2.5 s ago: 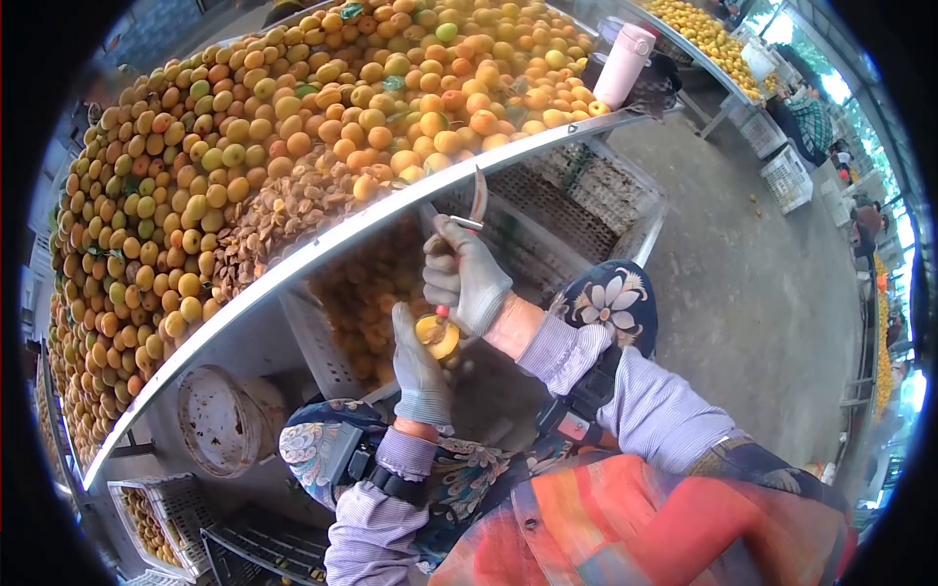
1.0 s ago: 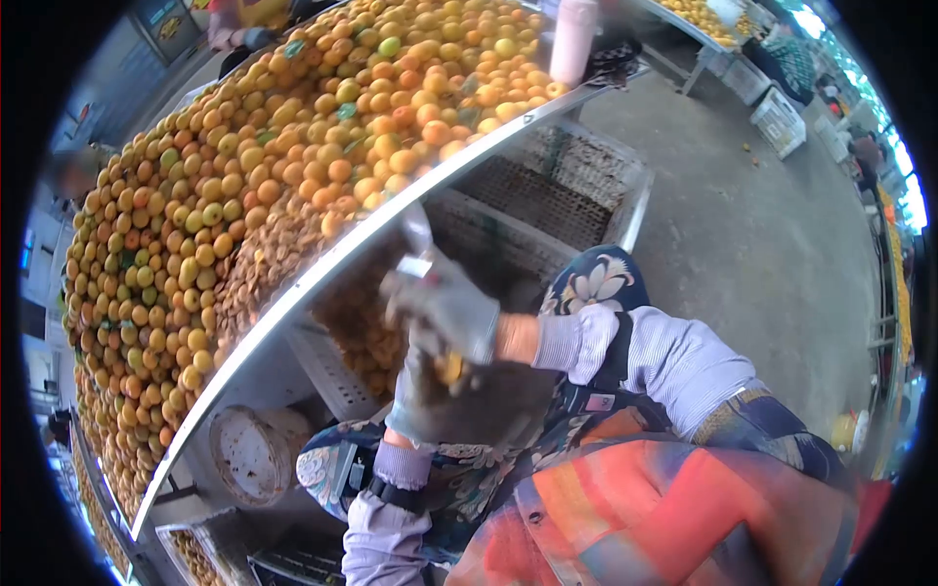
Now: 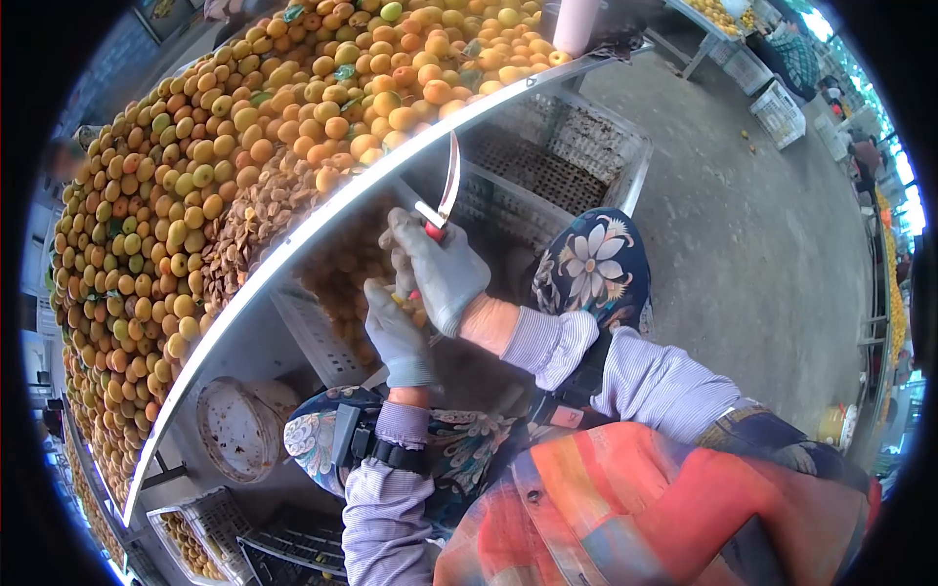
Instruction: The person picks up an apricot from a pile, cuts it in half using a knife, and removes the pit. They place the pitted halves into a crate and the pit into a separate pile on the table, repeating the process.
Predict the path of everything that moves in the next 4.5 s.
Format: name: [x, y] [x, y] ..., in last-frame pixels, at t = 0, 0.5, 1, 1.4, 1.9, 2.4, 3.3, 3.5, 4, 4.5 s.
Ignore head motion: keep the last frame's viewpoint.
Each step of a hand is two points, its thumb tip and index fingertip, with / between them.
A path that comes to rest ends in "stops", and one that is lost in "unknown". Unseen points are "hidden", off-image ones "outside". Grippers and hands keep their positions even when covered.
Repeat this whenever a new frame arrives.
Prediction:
red-handled curved knife: [434, 231] [443, 243] [449, 229] [443, 223] [438, 208] [453, 187] [425, 192] [428, 186] [432, 177] [436, 169]
apricot half: [406, 305] [395, 301] [410, 314] [418, 314] [423, 299] [403, 287] [366, 292] [362, 290] hidden hidden
left hand: [368, 283]/[402, 284] [356, 292]/[390, 290] [371, 291]/[410, 294] [382, 286]/[418, 294] [413, 276]/[408, 274] [398, 289]/[385, 260] [361, 295]/[352, 281] [351, 297]/[343, 287] [348, 288]/[348, 278] [366, 291]/[369, 278]
right hand: [395, 216]/[389, 247] [408, 225]/[400, 246] [417, 217]/[411, 239] [411, 213]/[412, 236] [404, 199]/[400, 223] [425, 174]/[419, 199] [395, 206]/[397, 218] [397, 197]/[397, 211] [397, 191]/[394, 208] [402, 181]/[398, 198]

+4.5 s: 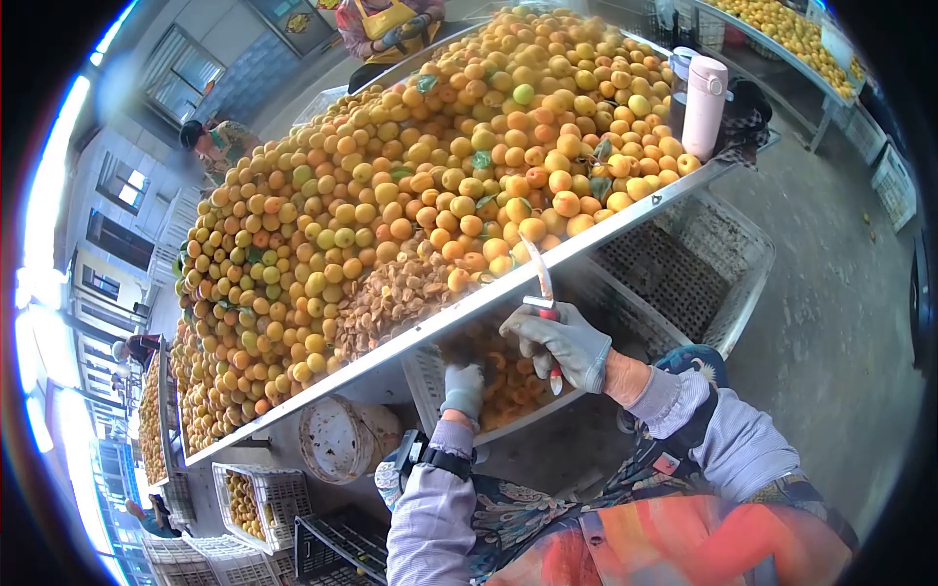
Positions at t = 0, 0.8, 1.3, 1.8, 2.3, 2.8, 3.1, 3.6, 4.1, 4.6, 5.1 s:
red-handled curved knife: [547, 314] [605, 268] [653, 248] [624, 262] [523, 377] [526, 406] [524, 402] [523, 405] [523, 399] [524, 399] [516, 397]
apricot: hidden hidden [571, 142] [541, 149] [449, 368] [469, 392] [463, 386] [465, 392] [473, 385] [476, 382] [478, 378]
left hand: [480, 373]/[486, 361] [478, 220]/[460, 196] [585, 153]/[566, 125] [534, 148]/[538, 132] [422, 378]/[454, 354] [463, 412]/[455, 347] [464, 407]/[457, 346] [471, 410]/[468, 348] [474, 391]/[480, 354] [476, 387]/[487, 359] [480, 379]/[486, 362]
right hand: [515, 323]/[511, 334] [570, 265]/[565, 277] [625, 237]/[608, 244] [595, 254]/[581, 267] [499, 395]/[506, 398] [501, 426]/[512, 424] [508, 420]/[513, 423] [502, 412]/[509, 413] [504, 406]/[503, 403] [507, 409]/[508, 406] [503, 400]/[503, 399]

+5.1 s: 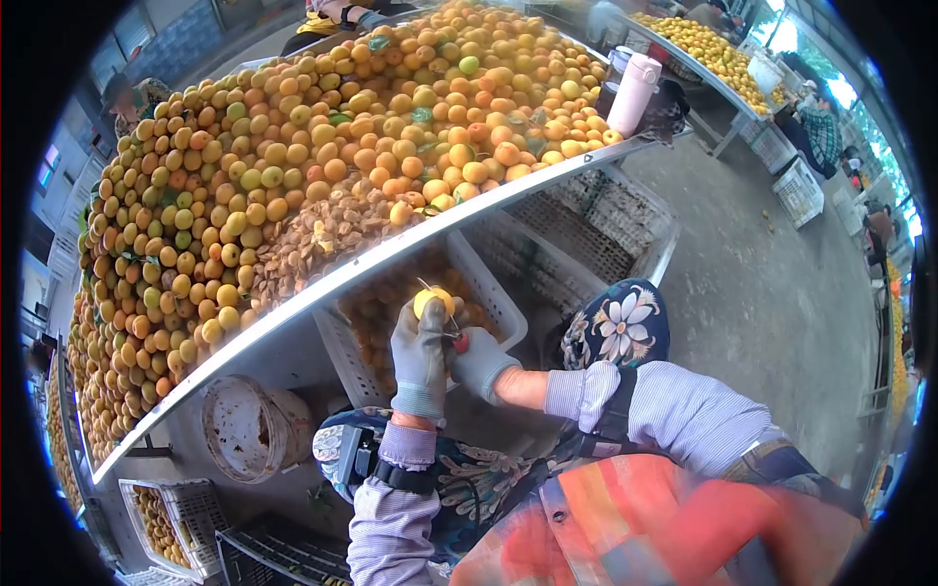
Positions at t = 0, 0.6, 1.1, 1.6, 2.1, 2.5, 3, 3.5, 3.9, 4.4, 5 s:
red-handled curved knife: [459, 341] [460, 343] [450, 344] [492, 299] [478, 294] [488, 297] [497, 270] [527, 229] [526, 231] [529, 229] [550, 197]
apricot: [434, 305] [437, 305] [428, 309] [429, 301] [449, 321] [412, 315] [439, 300] [489, 324] [480, 327] [489, 325] [378, 283]
left hand: [441, 301]/[438, 290] [437, 301]/[443, 301] [427, 294]/[441, 308] [428, 300]/[431, 295] [439, 306]/[435, 303] [394, 302]/[393, 293] [445, 309]/[430, 280] [492, 327]/[488, 301] [484, 327]/[480, 304] [496, 323]/[490, 296] [374, 282]/[373, 261]
right hand: [447, 344]/[444, 346] [448, 348]/[447, 349] [433, 353]/[431, 354] [461, 304]/[461, 309] [448, 298]/[446, 303] [462, 306]/[457, 295] [470, 273]/[462, 261] [490, 232]/[473, 229] [487, 229]/[483, 225] [495, 224]/[488, 225] [523, 191]/[516, 188]

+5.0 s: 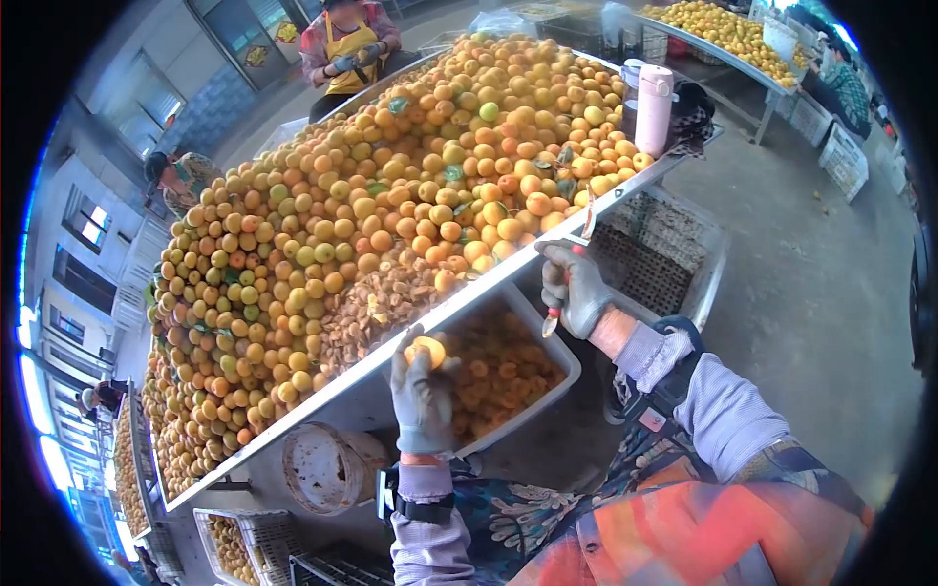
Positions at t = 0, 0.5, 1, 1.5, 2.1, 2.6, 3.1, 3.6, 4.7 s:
red-handled curved knife: [576, 252] [572, 247] [579, 243] [576, 259] [589, 246] [602, 241] [612, 236] [589, 247] [524, 333]
apricot: [425, 353] [343, 309] hidden hidden hidden hidden hidden hidden hidden
left hand: [421, 354]/[420, 333] [355, 295]/[351, 292] [396, 312]/[385, 312] [412, 208]/[394, 191] [420, 205]/[410, 190] [469, 196]/[462, 181] [497, 199]/[484, 189] [478, 242]/[467, 216] [438, 359]/[438, 329]
right hand: [549, 250]/[542, 248] [548, 248]/[538, 251] [559, 244]/[541, 251] [554, 263]/[536, 270] [568, 247]/[548, 254] [583, 239]/[560, 246] [592, 233]/[572, 239] [569, 248]/[551, 253] [504, 350]/[502, 347]

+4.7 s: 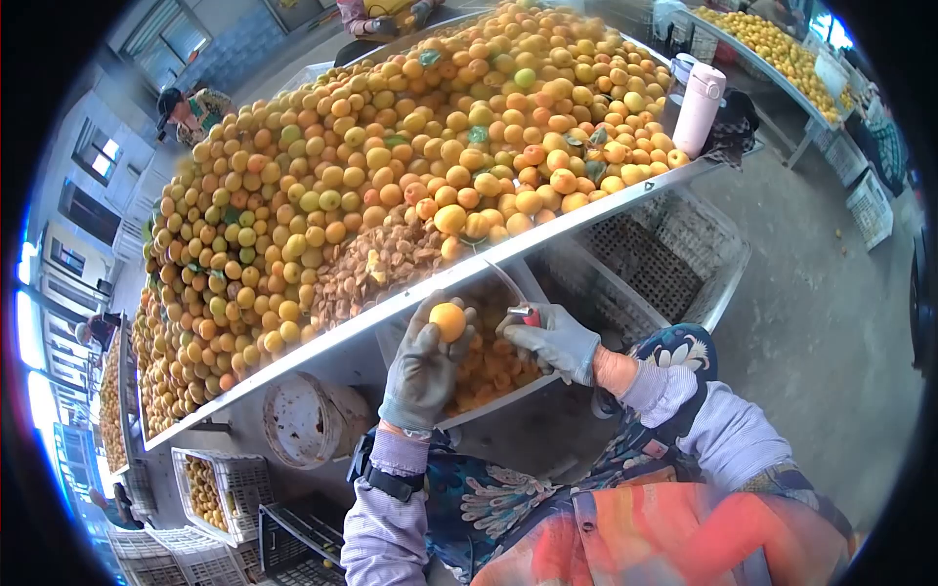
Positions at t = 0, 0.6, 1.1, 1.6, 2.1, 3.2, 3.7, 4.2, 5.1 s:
red-handled curved knife: [529, 316] [514, 354] [517, 361] [515, 365] [497, 370] [502, 366] [494, 364] [488, 376] [496, 321]
apricot: [447, 321] [447, 348] [452, 358] [451, 353] [448, 351] [460, 336] [462, 340] [456, 341] hidden
left hand: [434, 331]/[439, 298] [427, 359]/[439, 308] [422, 368]/[449, 311] [441, 370]/[450, 307] [440, 358]/[456, 318] [461, 345]/[465, 319] [461, 336]/[475, 332] [471, 347]/[474, 339] [471, 344]/[458, 334]
right hand: [505, 331]/[503, 327] [492, 376]/[504, 378] [497, 375]/[508, 380] [493, 388]/[495, 381] [472, 378]/[473, 381] [477, 379]/[479, 376] [475, 373]/[477, 375] [466, 403]/[477, 415] [465, 320]/[459, 328]

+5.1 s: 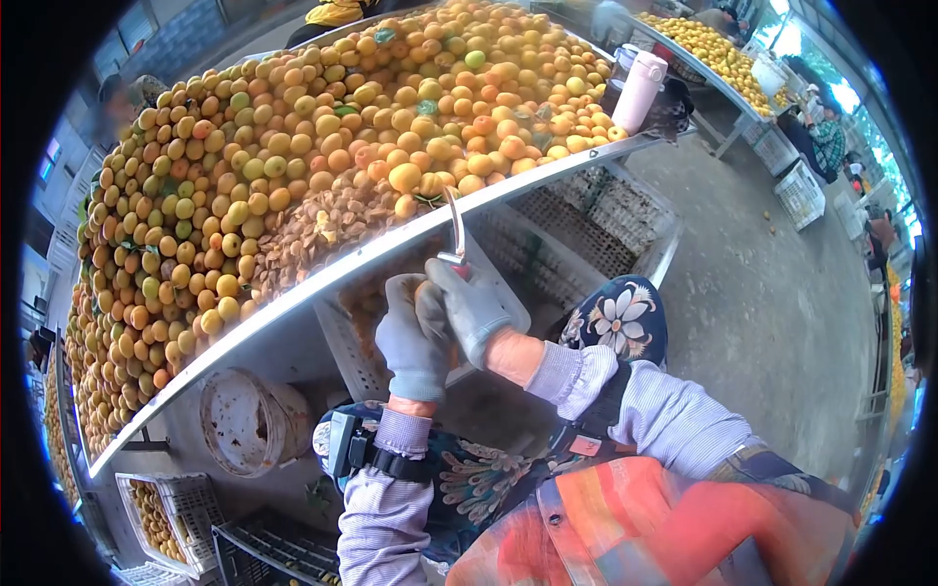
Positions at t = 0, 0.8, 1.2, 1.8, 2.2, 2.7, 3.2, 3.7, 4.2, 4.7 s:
red-handled curved knife: [460, 270] [466, 273] [471, 265] [513, 224] [516, 202] [498, 234] [521, 223] [521, 230] [549, 179] [552, 187]
apricot: hidden [433, 299] [418, 286] [424, 288] [470, 310] [475, 317] [483, 323] [487, 320] [422, 269] [296, 223]
left hand: [442, 286]/[423, 283] [391, 280]/[412, 281] [433, 287]/[393, 268] [440, 302]/[418, 270] [491, 338]/[485, 290] [489, 334]/[486, 299] [495, 333]/[491, 301] [494, 331]/[491, 305] [422, 278]/[425, 256] [311, 224]/[301, 208]
right hand: [429, 269]/[420, 281] [444, 271]/[431, 280] [449, 266]/[430, 268] [483, 225]/[474, 220] [479, 201]/[454, 202] [452, 243]/[439, 245] [485, 220]/[474, 220] [484, 229]/[477, 226] [516, 168]/[504, 168] [522, 181]/[517, 182]

